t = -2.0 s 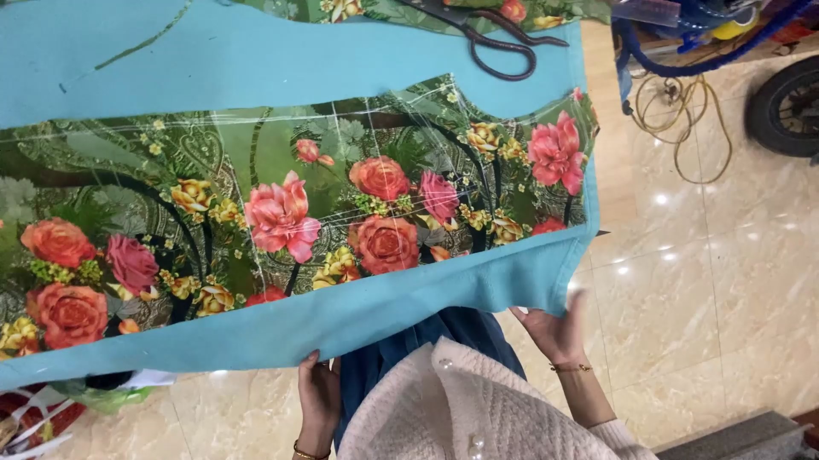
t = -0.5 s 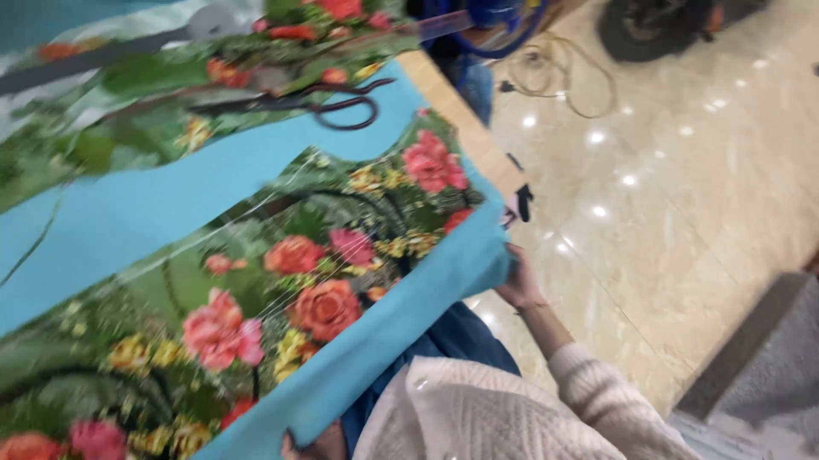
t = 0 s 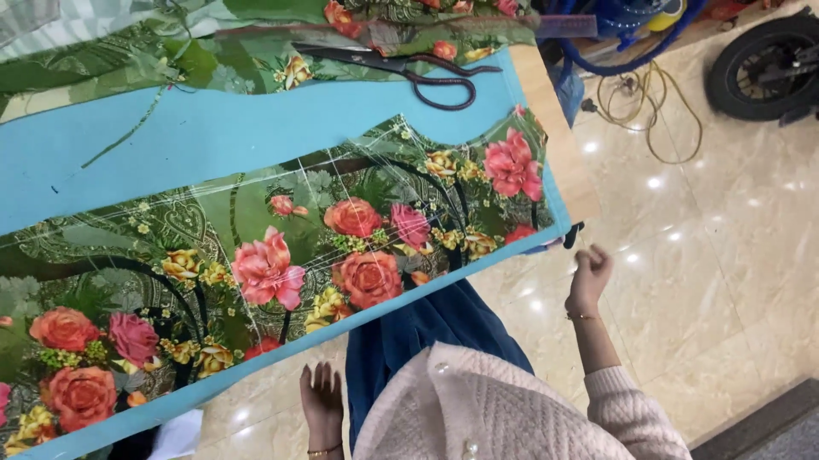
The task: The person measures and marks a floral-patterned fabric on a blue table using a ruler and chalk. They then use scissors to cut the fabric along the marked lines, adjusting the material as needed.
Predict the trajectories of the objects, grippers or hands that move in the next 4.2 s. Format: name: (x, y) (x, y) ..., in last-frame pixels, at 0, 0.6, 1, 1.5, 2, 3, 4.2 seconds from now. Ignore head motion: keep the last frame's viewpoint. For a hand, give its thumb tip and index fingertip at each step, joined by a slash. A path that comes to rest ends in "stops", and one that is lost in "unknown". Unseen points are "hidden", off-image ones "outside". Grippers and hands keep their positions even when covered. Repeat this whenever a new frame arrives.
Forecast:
chalk-marked floral fabric panel: (269, 268) (291, 269) (289, 262) (287, 259) (269, 264) stops
left hand: (304, 368)/(308, 364) (416, 241)/(403, 228) (423, 228)/(413, 212) (417, 224)/(405, 207) (415, 201)/(390, 165) (408, 197)/(381, 157) (442, 204)/(429, 161)
right hand: (582, 252)/(594, 245) (546, 126)/(547, 123) (539, 126)/(545, 126) (547, 129)/(553, 133) (440, 134)/(438, 118) (406, 138)/(404, 118) (510, 143)/(517, 116)

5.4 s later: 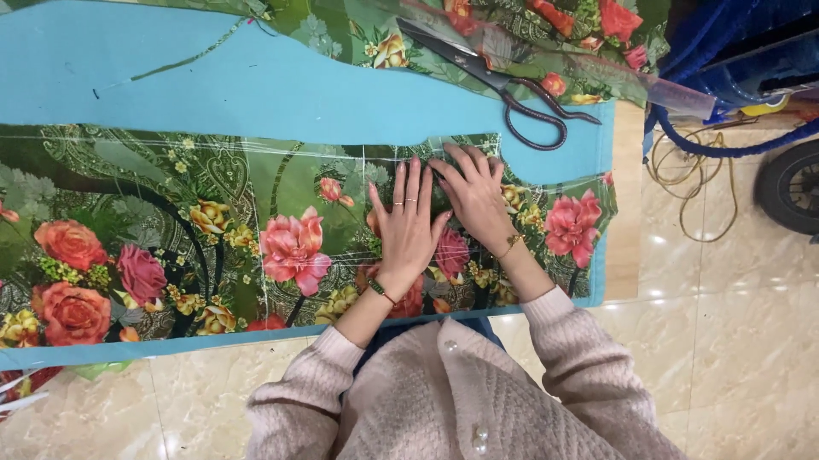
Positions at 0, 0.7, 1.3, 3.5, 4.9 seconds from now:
left hand: (449, 211)/(430, 169) (432, 221)/(399, 178) (439, 225)/(400, 186) (150, 291)/(106, 256) (87, 212)/(15, 172)
right hand: (441, 180)/(431, 160) (470, 203)/(467, 170) (507, 97)/(511, 71) outside (380, 191)/(381, 172)

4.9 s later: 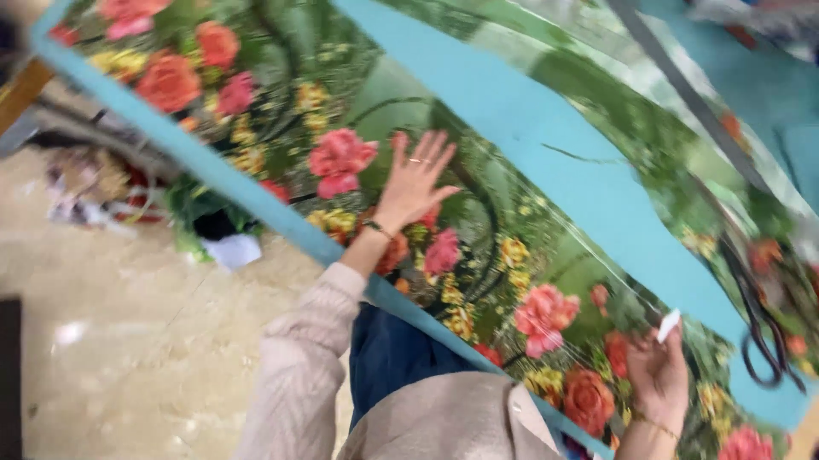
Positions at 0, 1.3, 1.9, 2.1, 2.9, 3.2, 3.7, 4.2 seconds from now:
large black tailor's scissors: (752, 307) (756, 306) (728, 326) (639, 339) (199, 168) (168, 174) (80, 162) (22, 150)
white square tailor's chalk: (669, 326) (669, 264) (669, 264) (669, 264) hidden hidden hidden hidden
left hand: (462, 191)/(455, 142) (591, 411)/(599, 363) (364, 413)/(348, 378) (265, 413)/(250, 382) (77, 285)/(78, 263) (43, 204)/(34, 185) outside outside
right hand: (672, 327)/(675, 314) (778, 371)/(802, 347) (700, 354)/(717, 337) (630, 336)/(632, 337) (146, 181)/(160, 175) (119, 168)/(153, 167) (25, 156)/(71, 152) outside/(17, 138)

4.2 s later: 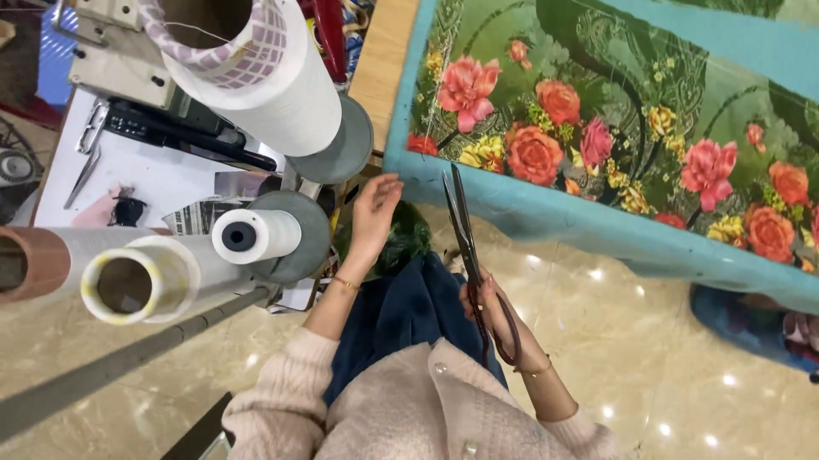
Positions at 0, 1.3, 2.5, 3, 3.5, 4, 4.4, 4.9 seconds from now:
large black tailor's scissors: (472, 266) (402, 211) (405, 209) (402, 209) (407, 186) (412, 166) (413, 167) (419, 154)
left hand: (395, 186)/(395, 175) (404, 147)/(405, 148) (406, 146)/(406, 149) (406, 147)/(405, 149) (406, 148)/(405, 151) (403, 148)/(403, 152) stops
right hand: (490, 275)/(465, 256) (397, 205)/(405, 197) (394, 219)/(395, 205) (387, 222)/(388, 205) (407, 186)/(417, 186) (414, 157)/(422, 168) (411, 163)/(418, 174) (421, 149)/(414, 168)

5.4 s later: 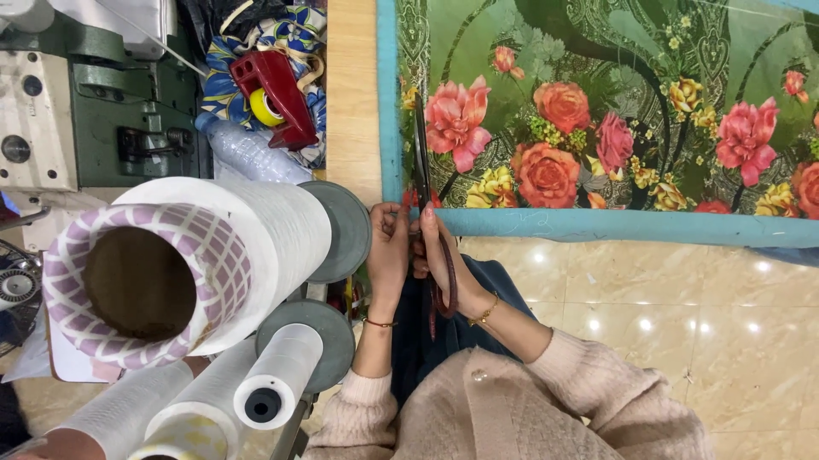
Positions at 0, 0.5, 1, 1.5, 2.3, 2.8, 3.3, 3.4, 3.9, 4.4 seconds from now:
large black tailor's scissors: (426, 204) (427, 185) (424, 160) (425, 135) (422, 114) (422, 103) (422, 85) (421, 82) (422, 57) (423, 43)
right hand: (429, 209)/(407, 228) (431, 189)/(409, 213) (425, 161)/(403, 189) (427, 137)/(405, 169) (424, 112)/(403, 144) (425, 97)/(406, 136) (423, 74)/(406, 117) (422, 72)/(406, 116) (422, 46)/(405, 95) (423, 29)/(404, 80)

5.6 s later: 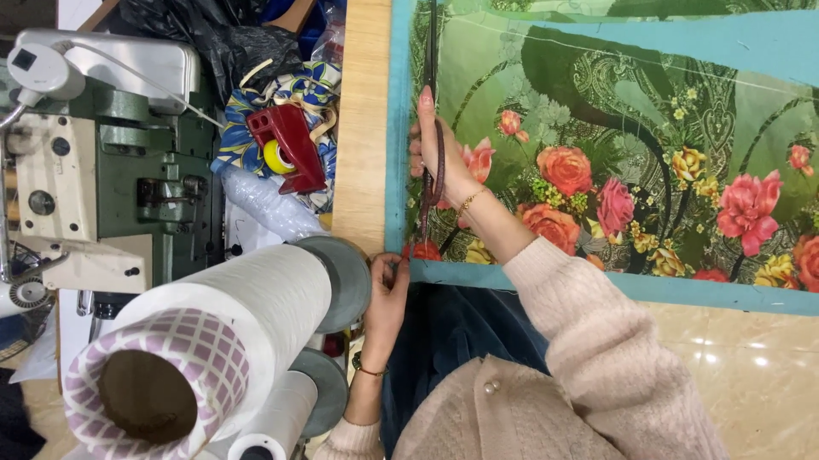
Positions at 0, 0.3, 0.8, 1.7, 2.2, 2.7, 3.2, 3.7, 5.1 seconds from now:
large black tailor's scissors: (430, 100) (426, 156) (545, 339) (571, 447) (639, 456) outside outside outside outside
narrow floral fabric strip: (416, 133) (412, 156) (433, 289) hidden hidden hidden hidden hidden hidden
left hand: (400, 263)/(401, 265) (404, 272)/(405, 275) (446, 406)/(445, 411) (308, 369)/(279, 369) (414, 372)/(407, 362) (755, 391)/(747, 373) outside outside outside
right hand: (427, 91)/(416, 128) (422, 142)/(413, 177) (554, 353)/(524, 354) outside/(552, 443) outside/(611, 452) outside outside outside outside

